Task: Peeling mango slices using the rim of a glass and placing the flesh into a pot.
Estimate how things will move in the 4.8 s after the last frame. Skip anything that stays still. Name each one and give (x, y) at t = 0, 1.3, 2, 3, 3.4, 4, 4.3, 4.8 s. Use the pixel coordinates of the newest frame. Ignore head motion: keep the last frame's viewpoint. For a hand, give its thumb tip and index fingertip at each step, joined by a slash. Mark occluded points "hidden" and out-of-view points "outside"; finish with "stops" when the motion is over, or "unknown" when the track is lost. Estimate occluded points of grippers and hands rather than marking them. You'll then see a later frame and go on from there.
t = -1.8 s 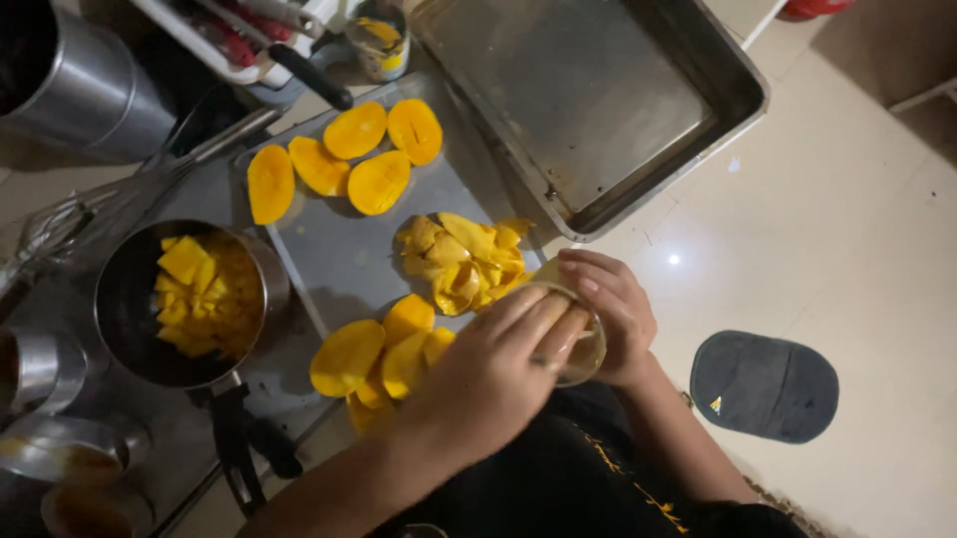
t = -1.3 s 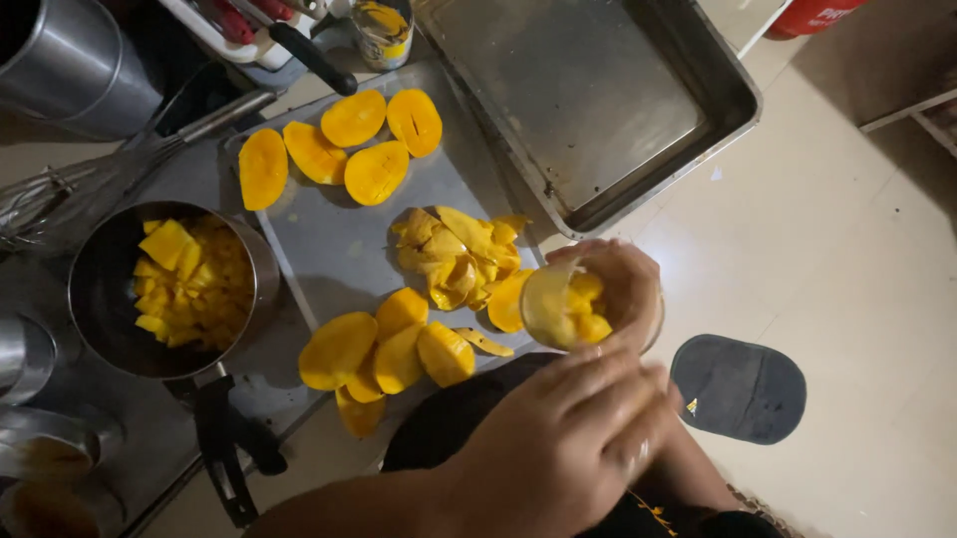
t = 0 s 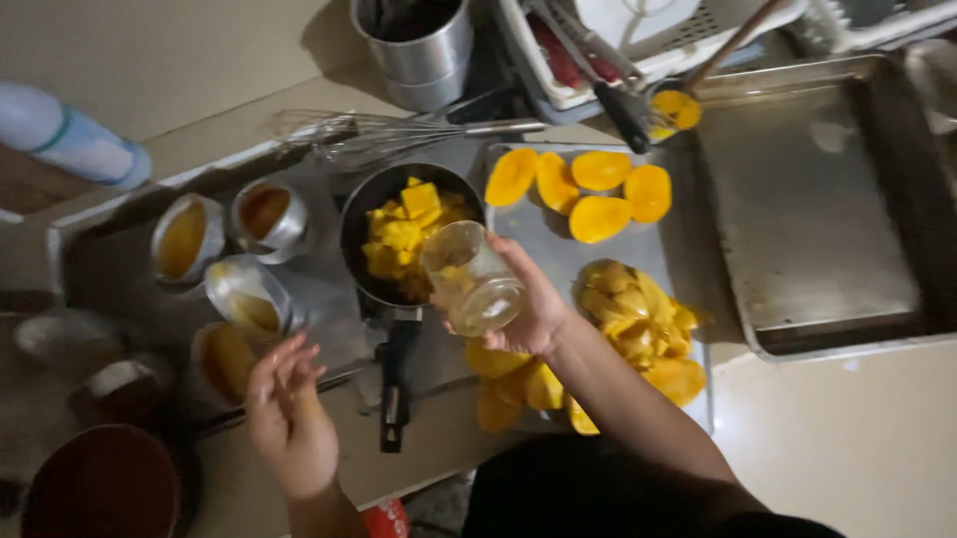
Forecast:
clear drinking glass: (473, 278) (812, 458) (784, 420) (779, 468) (705, 439) (709, 349) (701, 351) (691, 369)
mango half with skin: (510, 176) (510, 176) (510, 176) (533, 167) (560, 194) (676, 239) (681, 241) (648, 250)
left hand: (302, 369)/(295, 346) (619, 250)/(614, 250) (440, 267)/(421, 240) (531, 183)/(522, 156) (548, 172)/(550, 167) (637, 188)/(686, 178) (637, 203)/(673, 180) (600, 213)/(635, 177)
right hand: (500, 236)/(439, 270) (777, 481)/(844, 423) (760, 451)/(807, 380) (749, 486)/(818, 437) (682, 459)/(733, 397) (663, 381)/(743, 315) (655, 382)/(729, 310) (646, 406)/(713, 329)

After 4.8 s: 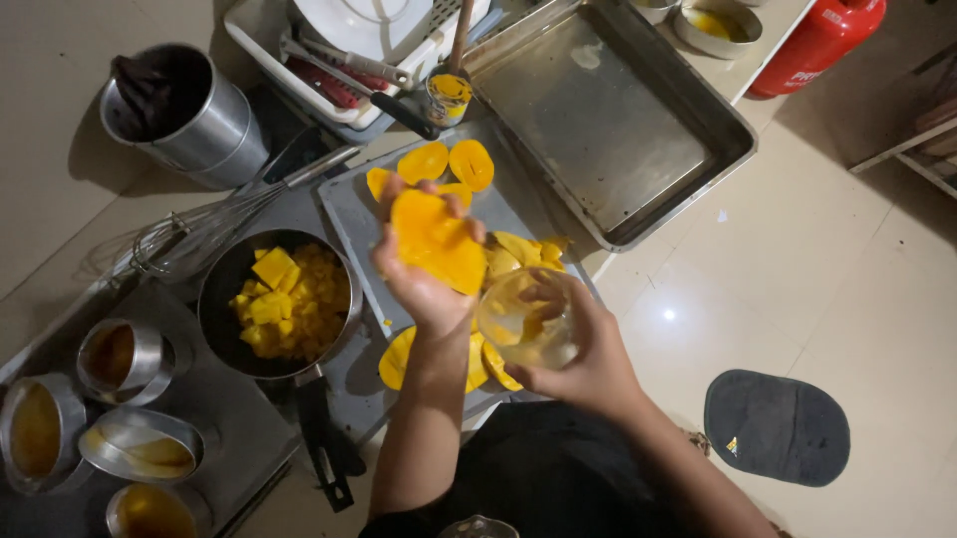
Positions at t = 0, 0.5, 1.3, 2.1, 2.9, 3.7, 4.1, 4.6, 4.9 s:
clear drinking glass: (529, 318) (524, 322) (500, 333) (490, 336) (491, 330) (495, 331) stops
mango half with skin: (437, 241) (448, 267) (421, 282) (391, 278) (422, 284) (413, 271) (424, 272) (434, 278) (423, 268)
left hand: (388, 226)/(403, 182) (384, 260)/(428, 227) (363, 278)/(412, 242) (321, 275)/(356, 228) (375, 273)/(401, 244) (349, 254)/(375, 225) (369, 262)/(388, 228) (371, 263)/(408, 229) (364, 254)/(395, 208)
right hand: (510, 369)/(532, 276) (507, 374)/(527, 280) (489, 390)/(498, 290) (479, 393)/(491, 289) (476, 387)/(489, 285) (481, 390)/(497, 286) (479, 388)/(497, 287) (477, 384)/(500, 283) (483, 387)/(504, 290)

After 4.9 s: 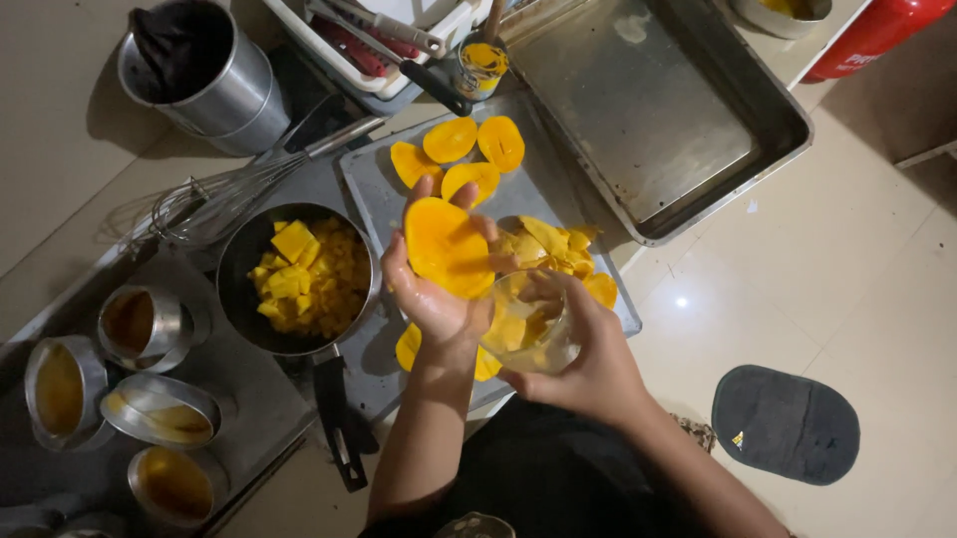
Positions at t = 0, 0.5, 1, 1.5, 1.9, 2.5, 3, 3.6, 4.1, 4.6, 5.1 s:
mango half with skin: (449, 247) (452, 246) (467, 255) (465, 256) (468, 259) (470, 271) (479, 278) (494, 286) (500, 290) (483, 288) (482, 285)
left hand: (390, 229)/(425, 181) (391, 226)/(434, 187) (432, 240)/(450, 212) (432, 244)/(447, 214) (439, 253)/(455, 223) (440, 262)/(464, 236) (452, 272)/(477, 248) (479, 283)/(502, 265) (469, 287)/(508, 248) (454, 255)/(475, 253) (443, 247)/(476, 246)

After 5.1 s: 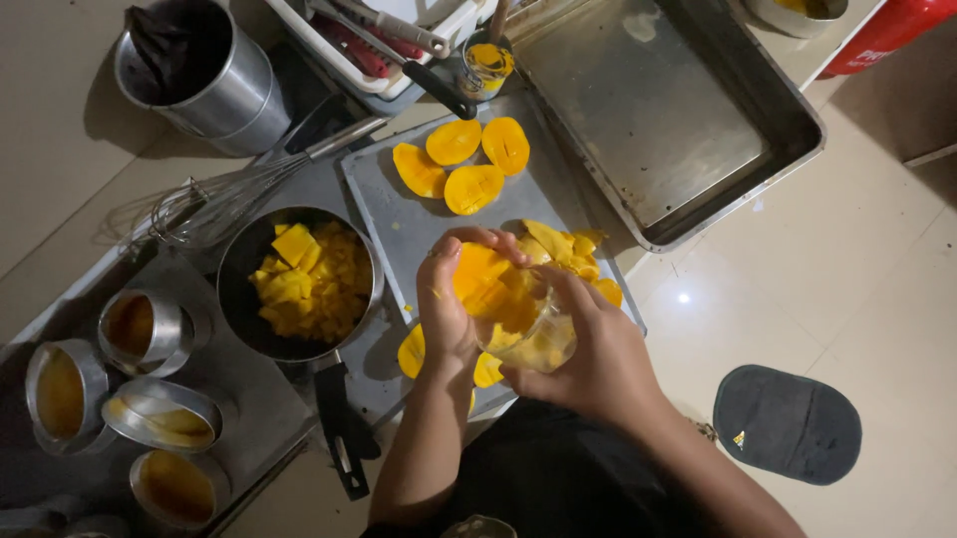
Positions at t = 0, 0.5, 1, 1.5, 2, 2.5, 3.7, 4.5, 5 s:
clear drinking glass: (526, 318) (525, 307) (517, 310) (525, 297) (537, 298) (548, 315) (561, 344) (607, 306) (614, 340)
mango half with skin: (489, 284) (499, 290) (499, 296) (500, 297) (505, 311) (513, 313) (521, 331) (461, 314) (463, 289)
left hand: (450, 245)/(483, 244) (478, 249)/(514, 252) (478, 263)/(495, 261) (484, 267)/(503, 244) (477, 288)/(498, 284) (484, 288)/(511, 292) (501, 327)/(511, 303) (427, 314)/(436, 264) (472, 310)/(426, 224)
right hand: (511, 373)/(541, 270) (512, 365)/(530, 277) (498, 357)/(533, 260) (506, 346)/(547, 249) (514, 343)/(552, 250) (537, 338)/(543, 262) (563, 345)/(553, 307) (595, 335)/(611, 255) (605, 370)/(622, 285)

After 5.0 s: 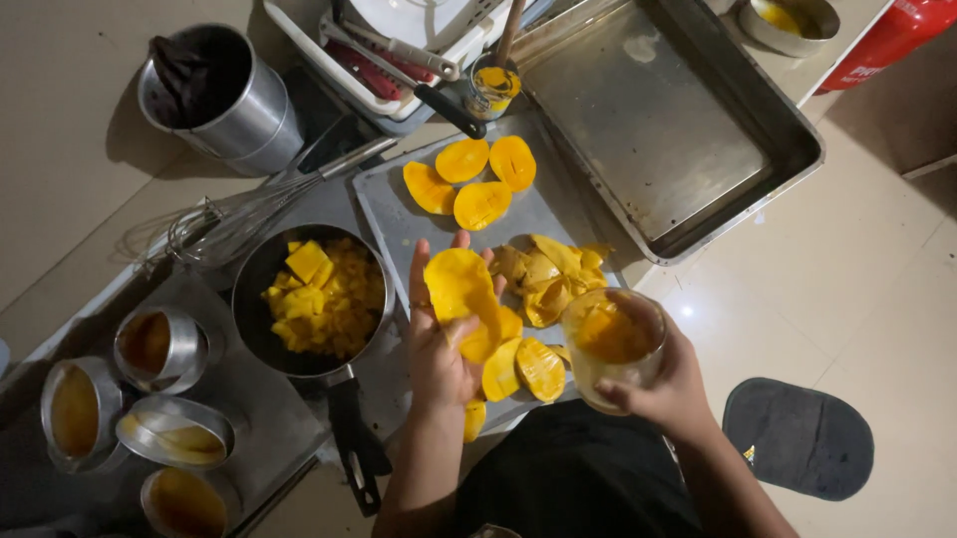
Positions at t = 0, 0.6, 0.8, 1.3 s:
clear drinking glass: (613, 348) (551, 367) stops
mango half with skin: (464, 300) (483, 300) (479, 313) (491, 320)
left hand: (472, 321)/(427, 239) (428, 295)/(450, 241) (416, 296)/(458, 235) (459, 290)/(487, 257)
right hand: (604, 378)/(620, 294) (539, 423)/(554, 317) stops

